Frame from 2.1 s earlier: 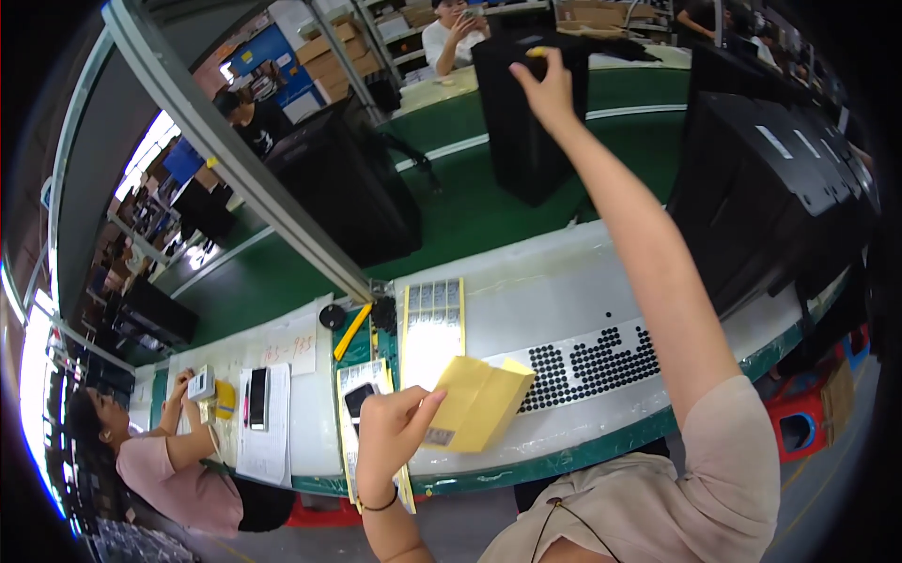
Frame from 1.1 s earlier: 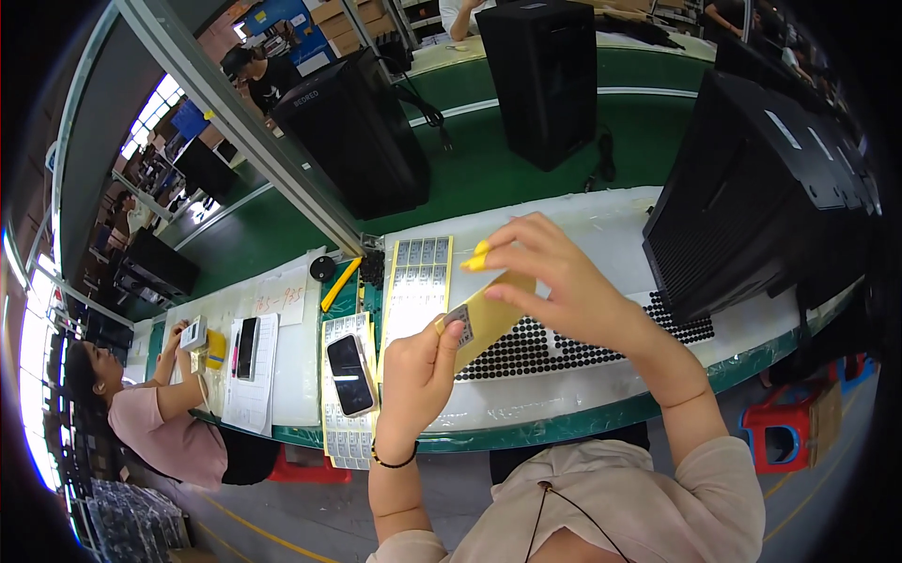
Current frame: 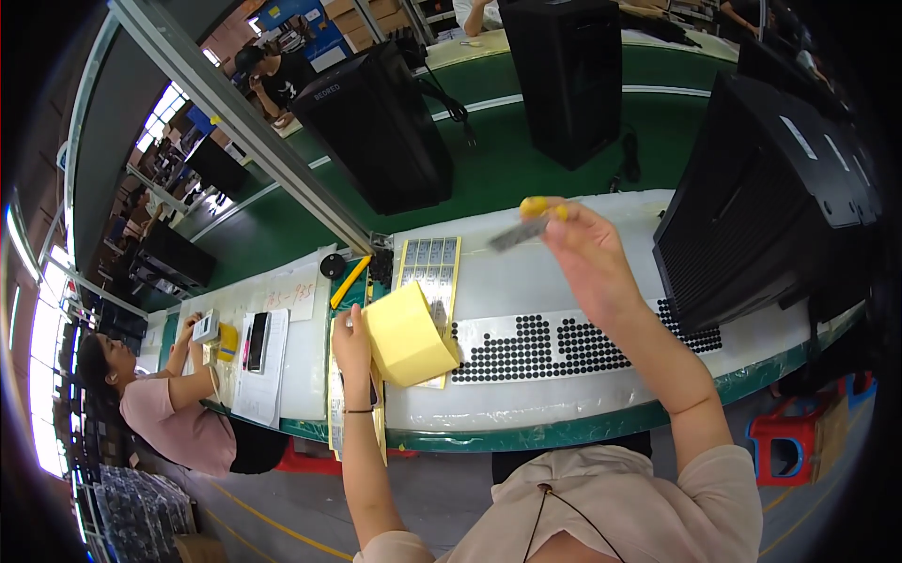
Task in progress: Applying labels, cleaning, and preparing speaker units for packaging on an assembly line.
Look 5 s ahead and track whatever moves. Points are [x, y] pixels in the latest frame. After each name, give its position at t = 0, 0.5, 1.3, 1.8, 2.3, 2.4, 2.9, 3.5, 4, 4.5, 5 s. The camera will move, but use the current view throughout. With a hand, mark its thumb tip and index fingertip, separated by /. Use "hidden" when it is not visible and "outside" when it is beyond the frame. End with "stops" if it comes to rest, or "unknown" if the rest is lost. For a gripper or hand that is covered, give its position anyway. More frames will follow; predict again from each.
black speaker unit: [378, 129] [401, 119] [433, 130] [483, 208] [579, 200] [602, 190] [585, 288] [574, 289] [569, 283] [567, 289] [519, 192]
silver product label: [517, 234] [574, 129] hidden hidden hidden hidden [723, 148] [624, 329] [620, 316] [615, 330] [492, 119]
left hand: [361, 304]/[362, 308] [321, 84]/[312, 119] [328, 151]/[347, 148] [402, 209]/[392, 196] [479, 313]/[442, 275] [521, 338]/[467, 271] [492, 392]/[452, 330] [489, 416]/[451, 355] [489, 414]/[444, 355] [492, 420]/[449, 363] [391, 257]/[391, 246]
right hand: [559, 227]/[552, 223] [595, 143]/[586, 138] [524, 110]/[519, 144] [552, 168]/[558, 161] [643, 81]/[592, 54] [627, 76]/[583, 62] [746, 172]/[766, 144] [629, 313]/[662, 186] [623, 293]/[656, 163] [625, 304]/[651, 218] [487, 59]/[494, 36]

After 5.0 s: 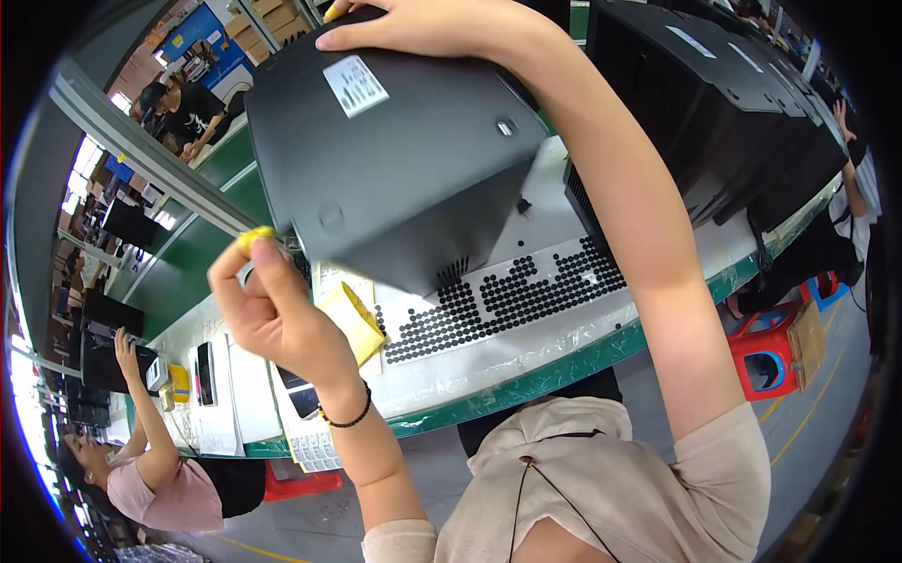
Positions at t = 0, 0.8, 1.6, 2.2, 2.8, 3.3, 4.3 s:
black speaker unit: [402, 155] [387, 135] stops
silver product label: [355, 86] [343, 57] stops
round black foot pad: hidden hidden [530, 161] [437, 53] stops
round black foot pad: hidden hidden hidden hidden [474, 75] outside [380, 11]
round black foot pad: hidden hidden hidden hidden hidden [430, 309] [263, 154]
left hand: [272, 238]/[272, 229] [421, 315]/[416, 309] [416, 319]/[408, 318] [426, 314]/[412, 313] [427, 316]/[414, 315] [434, 310]/[423, 309] [260, 164]/[245, 158]
right hand: [338, 29]/[353, 11] [540, 244]/[535, 239] [538, 173]/[543, 162] [455, 53]/[455, 34] [477, 80]/[484, 66] outside [382, 11]/[389, 4]

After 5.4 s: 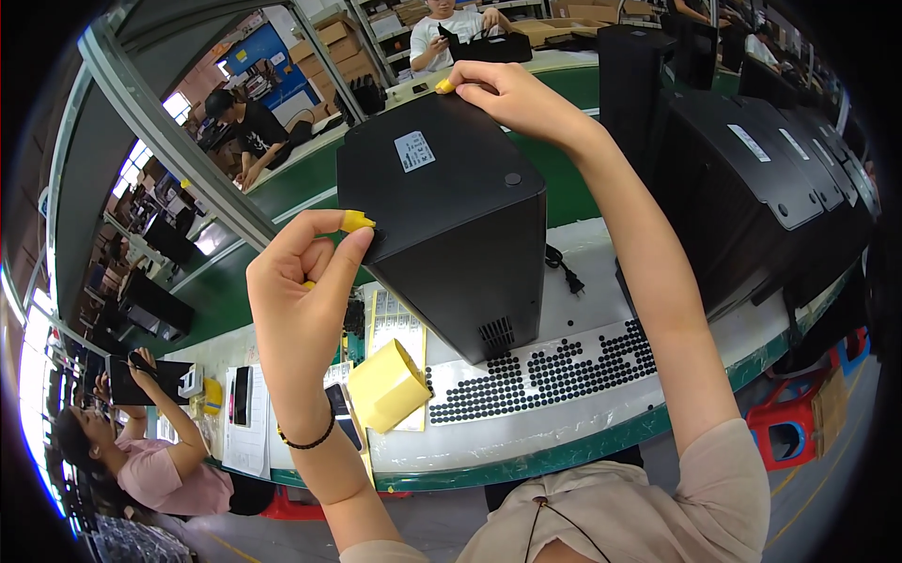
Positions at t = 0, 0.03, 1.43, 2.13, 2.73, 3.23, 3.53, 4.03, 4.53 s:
black speaker unit: [448, 228] [448, 228] [448, 228] [448, 228] [438, 227] [440, 260] [466, 324] [474, 292] [455, 298]
round black foot pad: hidden hidden [436, 373] [346, 128] hidden hidden hidden hidden hidden
small black rubber plug: hidden hidden hidden hidden hidden hidden hidden [405, 411] [470, 399]
small black rubber plug: hidden hidden hidden hidden hidden hidden hidden [414, 426] [475, 416]
small black rubber plug: hidden hidden hidden hidden hidden hidden hidden [400, 424] [459, 424]
left hand: [362, 233]/[355, 229] [360, 233]/[354, 229] [429, 371]/[427, 366] [344, 126]/[341, 131] [312, 158]/[317, 155] [312, 314]/[319, 301] [349, 365]/[356, 358] [381, 400]/[385, 367] [435, 379]/[452, 333]
right hand: [463, 91]/[450, 91] [462, 91]/[450, 93] [577, 284]/[571, 278] [552, 318]/[549, 308] [506, 261]/[517, 181] [453, 149]/[435, 139] [437, 130]/[423, 157] [442, 172]/[449, 191] [487, 397]/[478, 385]

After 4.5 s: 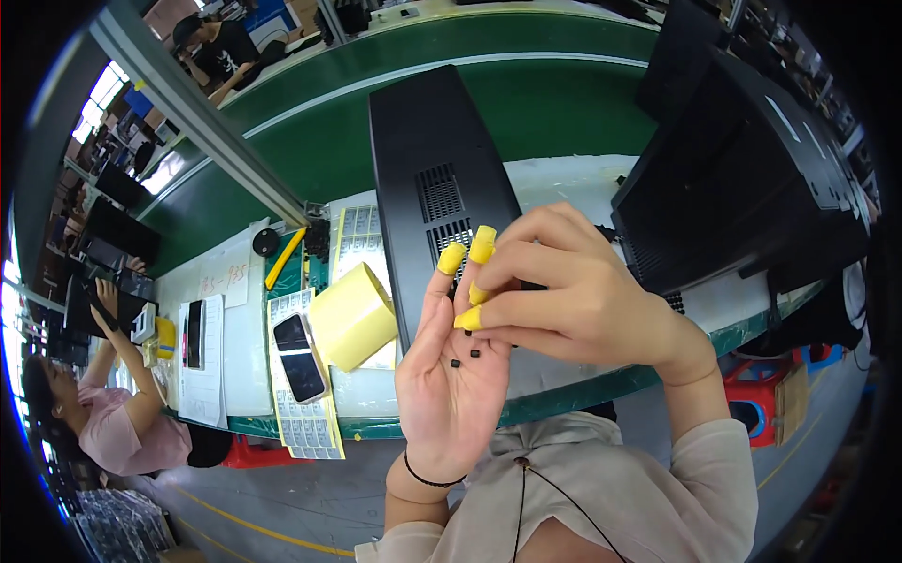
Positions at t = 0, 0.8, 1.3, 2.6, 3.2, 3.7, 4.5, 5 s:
small black rubber plug: [468, 332] [517, 328] [548, 336] [480, 145] [495, 146] [480, 134] hidden hidden
small black rubber plug: [475, 353] [500, 349] hidden hidden hidden hidden [448, 347] [514, 336]
small black rubber plug: [455, 363] [482, 360] hidden hidden hidden hidden [442, 365] hidden
left hand: [428, 305]/[450, 249] [459, 284]/[491, 257] [535, 341]/[527, 313] [480, 301]/[475, 292] [490, 310]/[482, 289] [354, 282]/[368, 271] [397, 292]/[430, 263] [477, 326]/[493, 315]
right hand: [497, 330]/[489, 313] [527, 333]/[531, 312] [551, 346]/[578, 335] [490, 145]/[499, 135] [487, 146]/[501, 110] [489, 130]/[493, 78] [474, 358]/[472, 341] [508, 342]/[542, 307]

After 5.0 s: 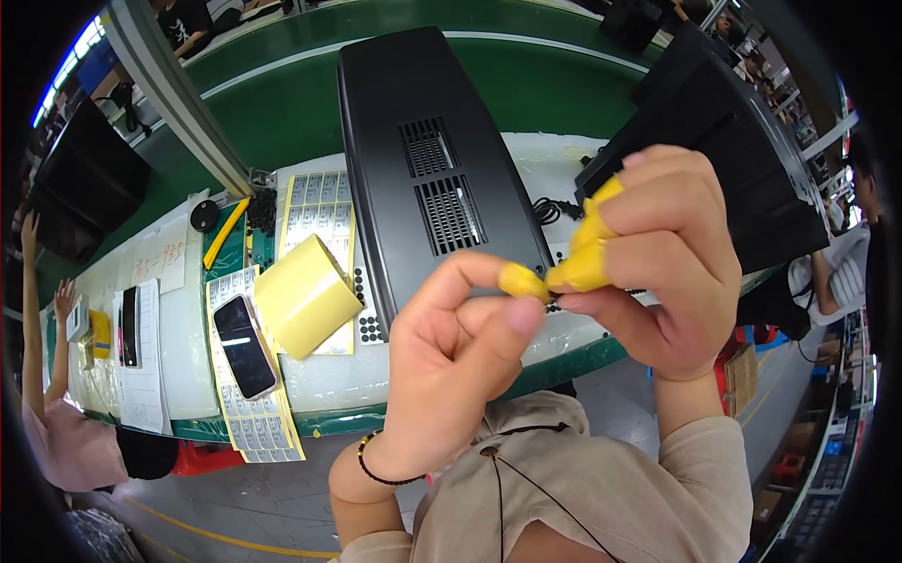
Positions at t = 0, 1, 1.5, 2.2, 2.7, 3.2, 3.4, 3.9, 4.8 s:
black speaker unit: [434, 172] [434, 172] [434, 172] [434, 172] [434, 172] [445, 189] [441, 187] [434, 191] [318, 224]
bundled black power cord: [554, 211] hidden hidden hidden hidden hidden hidden [499, 241] [473, 210]
small black rubber plug: [551, 298] [535, 269] [536, 270] [536, 272] [536, 274] [514, 273] [505, 272] [488, 271] hidden
left hand: [505, 289]/[514, 277] [421, 309]/[417, 281] [352, 323]/[343, 300] [350, 327]/[339, 304] [349, 327]/[338, 302] [347, 322]/[342, 302] [340, 302]/[338, 288] [374, 290]/[334, 254] [244, 293]/[259, 277]
right hand: [545, 305]/[589, 263] [546, 282]/[562, 259] [558, 278]/[566, 260] [555, 278]/[562, 253] [535, 275]/[509, 151] [535, 272]/[518, 193] [536, 257]/[530, 176] [515, 249]/[503, 228] [456, 220]/[462, 202]

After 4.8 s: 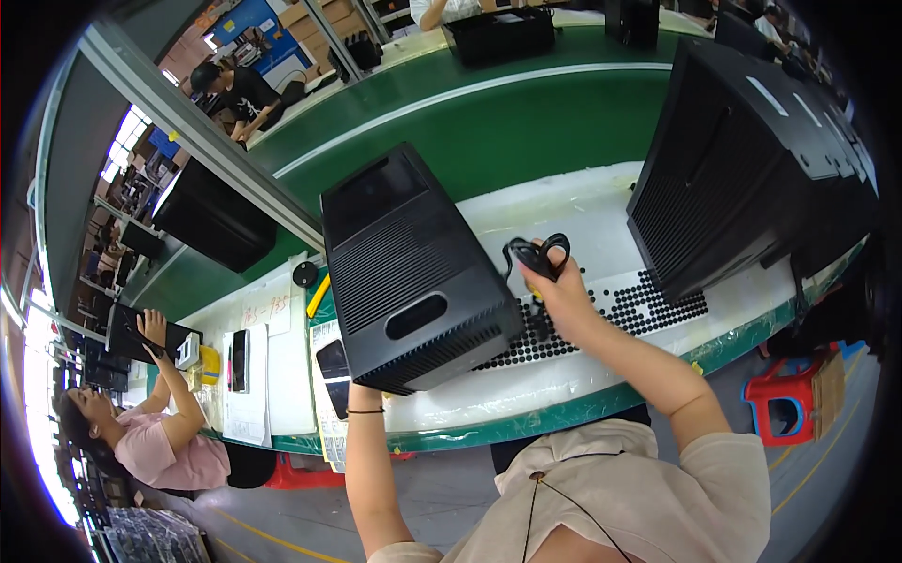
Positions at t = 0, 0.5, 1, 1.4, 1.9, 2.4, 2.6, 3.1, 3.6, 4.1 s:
black speaker unit: [411, 274] [521, 219] [559, 220] [497, 244] stops
bundled black power cord: [538, 256] [626, 162] [610, 202] [410, 297] [409, 308] stops
small black rubber plug: hidden hidden hidden hidden [430, 417] [416, 414] [425, 400] [450, 359] stops
left hand: [354, 329]/[367, 316] [477, 260]/[497, 246] [493, 346]/[495, 351] [459, 356]/[467, 372] [400, 381]/[406, 364] [375, 372]/[388, 343] [379, 371]/[391, 340] [455, 365]/[438, 355] [443, 373]/[448, 362] [436, 367]/[440, 359]
right hand: [516, 268]/[523, 252] [591, 153]/[624, 168] [575, 200]/[621, 202] [424, 278]/[426, 262] [422, 248]/[384, 209] [434, 407]/[426, 399] [442, 413]/[429, 403] [466, 357]/[453, 350] [462, 356]/[453, 348] [466, 356]/[465, 345]

